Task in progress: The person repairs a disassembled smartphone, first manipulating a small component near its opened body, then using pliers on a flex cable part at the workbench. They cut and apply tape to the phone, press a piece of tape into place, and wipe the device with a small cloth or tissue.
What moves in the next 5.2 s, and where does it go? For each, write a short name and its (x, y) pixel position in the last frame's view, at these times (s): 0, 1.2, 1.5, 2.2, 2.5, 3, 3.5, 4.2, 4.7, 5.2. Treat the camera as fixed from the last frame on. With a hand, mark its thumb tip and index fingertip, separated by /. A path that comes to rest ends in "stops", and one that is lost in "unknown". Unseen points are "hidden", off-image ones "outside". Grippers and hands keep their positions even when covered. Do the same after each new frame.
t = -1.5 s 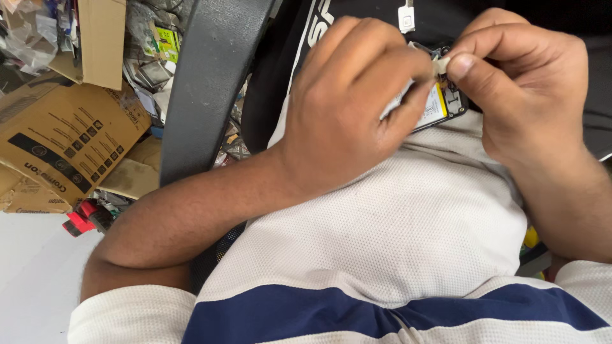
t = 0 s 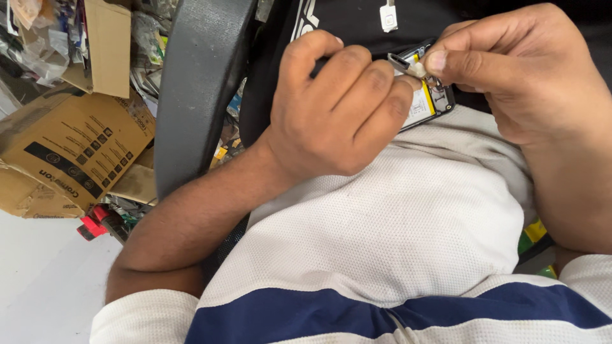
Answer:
opened smartphone with exposed battery: (406, 100) (407, 109) (405, 112) (407, 116) (406, 116) (390, 117) (396, 119) (388, 128) (382, 130) (385, 116)
strip of masking tape: (417, 69) (405, 60) (403, 66) (403, 67) (403, 68) (403, 69) hidden hidden hidden (402, 69)
left hand: (394, 82)/(398, 79) (392, 74)/(387, 72) (388, 78)/(394, 69) (395, 73)/(385, 79) (396, 72)/(389, 75) (384, 80)/(390, 76) (387, 74)/(381, 76) (392, 64)/(389, 72) (386, 62)/(381, 76) (379, 90)/(368, 77)
right hand: (440, 59)/(431, 57) (424, 56)/(417, 60) (422, 55)/(413, 59) (421, 55)/(413, 63) (424, 55)/(414, 62) (426, 57)/(417, 59) (410, 61)/(405, 69) (413, 61)/(398, 72) (412, 66)/(399, 75) (415, 63)/(406, 70)

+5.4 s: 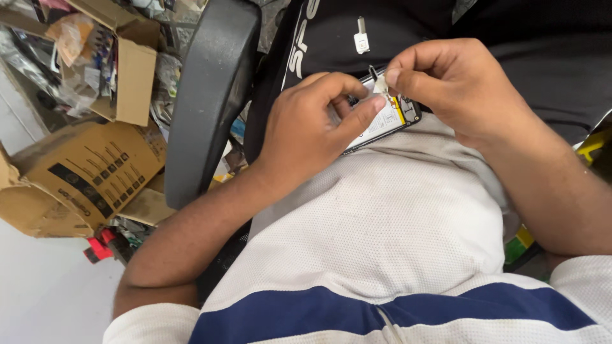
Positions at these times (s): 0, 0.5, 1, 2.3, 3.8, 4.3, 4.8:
opened smartphone with exposed battery: (371, 124) (370, 125) (374, 122) (360, 117) (339, 105) (352, 119) (345, 116)
strip of masking tape: (381, 85) (389, 87) (397, 74) (390, 89) hidden (388, 3) hidden
strip of masking tape: hidden hidden hidden hidden (398, 94) (399, 90) (401, 81)
left hand: (380, 107)/(364, 99) (384, 97)/(374, 99) (375, 102)/(366, 106) (379, 95)/(366, 55) (385, 131)/(381, 132) (355, 27)/(334, 31) outside/(257, 10)
right hand: (391, 75)/(386, 81) (399, 81)/(391, 87) (416, 58)/(407, 67) (402, 94)/(403, 82) (404, 80)/(403, 76) (406, 78)/(405, 74) (413, 71)/(411, 57)

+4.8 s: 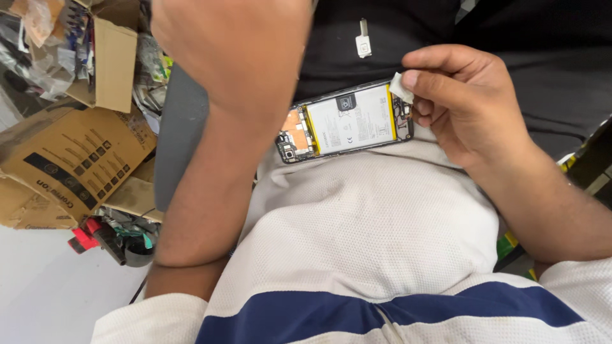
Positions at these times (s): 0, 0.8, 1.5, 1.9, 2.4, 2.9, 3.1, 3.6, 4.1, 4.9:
opened smartphone with exposed battery: (342, 120) (364, 123) (359, 112) (368, 126) (374, 122) (374, 123) (365, 104) (347, 110) (339, 108) (345, 118)
small black speaker part with wires: hidden hidden hidden hidden hidden hidden hidden (425, 115) (413, 105) (402, 119)
strip of masking tape: (402, 87) (384, 91) (394, 88) (393, 89) (391, 98) (394, 106) (395, 109) (416, 116) (413, 108) (415, 107)
left hand: outside/(253, 11) (376, 75)/(363, 104) (391, 94)/(366, 85) (383, 93)/(379, 94) (385, 98)/(377, 102) (386, 103)/(374, 114) (393, 112)/(382, 115) (388, 132)/(401, 115) (389, 133)/(395, 114) (405, 127)/(391, 111)
right hand: (414, 77)/(413, 63) (386, 122)/(410, 103) (406, 96)/(413, 89) (412, 96)/(421, 79) (403, 89)/(413, 93) (401, 98)/(419, 90) (400, 98)/(425, 103) (445, 110)/(434, 110) (447, 102)/(436, 99) (431, 98)/(422, 103)

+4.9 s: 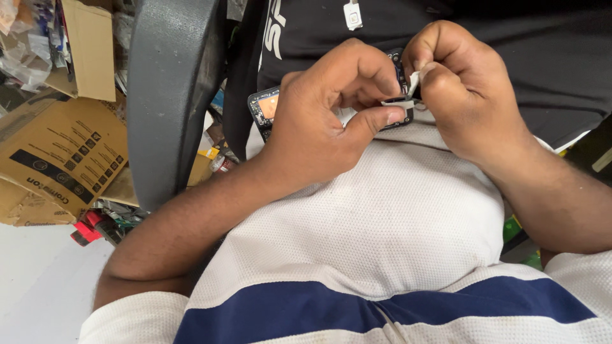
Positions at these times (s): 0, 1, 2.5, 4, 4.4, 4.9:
opened smartphone with exposed battery: (335, 103) (336, 100) (334, 103) (341, 109) (341, 127) (332, 111)
small black speaker part with wires: (398, 100) (401, 63) (386, 81) (401, 82) (416, 71) (412, 73)
strip of masking tape: (413, 86) (416, 71) (376, 92) hidden (412, 67) outside
left hand: (401, 110)/(385, 92) (399, 88)/(393, 67) (368, 98)/(354, 103) (385, 83)/(400, 69) (399, 94)/(407, 87) outside
right hand: (430, 74)/(421, 81) (416, 73)/(418, 60) (396, 85)/(406, 65) (419, 74)/(412, 80) (430, 66)/(417, 75) (428, 69)/(417, 73)

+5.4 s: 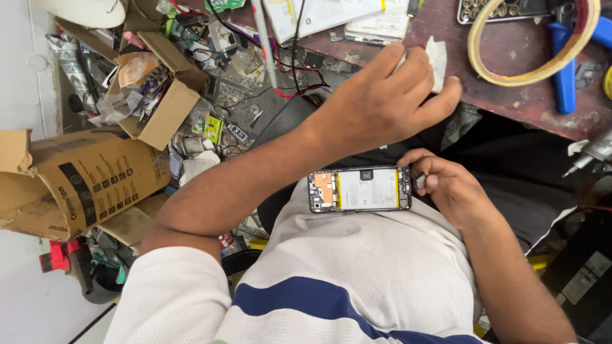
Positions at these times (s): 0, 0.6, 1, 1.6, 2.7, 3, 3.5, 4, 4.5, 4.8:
opened smartphone with exposed battery: (360, 189) (374, 182) (385, 180) (508, 60) (460, 77) (460, 64) (451, 66) (460, 58) stops
small black speaker part with wires: (420, 182) (415, 169) (437, 182) (611, 99) (551, 126) (558, 115) (570, 96) (584, 75) stops
strip of masking tape: (402, 62) (405, 75) (405, 75) hidden hidden hidden hidden hidden hidden hidden
left hand: (421, 89)/(440, 79) (378, 207)/(380, 154) (382, 207)/(400, 153) (473, 101)/(566, 21) (425, 110)/(497, 63) (420, 108)/(502, 54) (399, 98)/(475, 47) (401, 195)/(406, 183) (366, 180)/(388, 169) (387, 185)/(408, 185)
right hand: (428, 181)/(420, 182) (424, 174)/(424, 169) (437, 184)/(444, 183) (604, 110)/outside (523, 118)/(537, 112) (534, 99)/(548, 99) (500, 85)/(513, 93) (512, 136)/(533, 138) (459, 130)/(473, 131) (447, 138)/(459, 138)

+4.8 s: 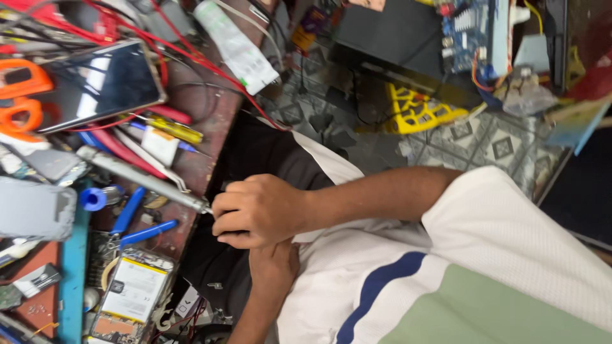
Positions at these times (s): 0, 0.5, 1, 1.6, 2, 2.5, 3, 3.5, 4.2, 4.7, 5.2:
opened smartphone with exposed battery: (131, 298) (131, 298) (131, 298) (131, 298) (131, 298) (131, 298) (131, 298) (155, 265) (161, 261) (157, 263) (143, 277)
small black speaker part with wires: (153, 215) (153, 215) (153, 215) (153, 215) (153, 215) (153, 215) (153, 215) (153, 215) (172, 225) (196, 226) (192, 232)
left hand: (293, 240)/(292, 226) (288, 228)/(257, 210) (290, 235)/(267, 212) (310, 241)/(303, 232) (307, 233)/(307, 225) (288, 232)/(279, 230) (202, 235)/(198, 232) (172, 239)/(150, 236) (181, 236)/(157, 237) (168, 238)/(149, 236) (177, 249)/(150, 246)
right hand: (224, 239)/(224, 231) (244, 258)/(210, 214) (241, 261)/(223, 251) (264, 273)/(238, 246) (266, 244)/(250, 224) (224, 157)/(204, 129) (198, 134)/(176, 111) (210, 170)/(194, 169) (204, 183)/(189, 189) (209, 178)/(194, 173) (224, 207)/(182, 160)

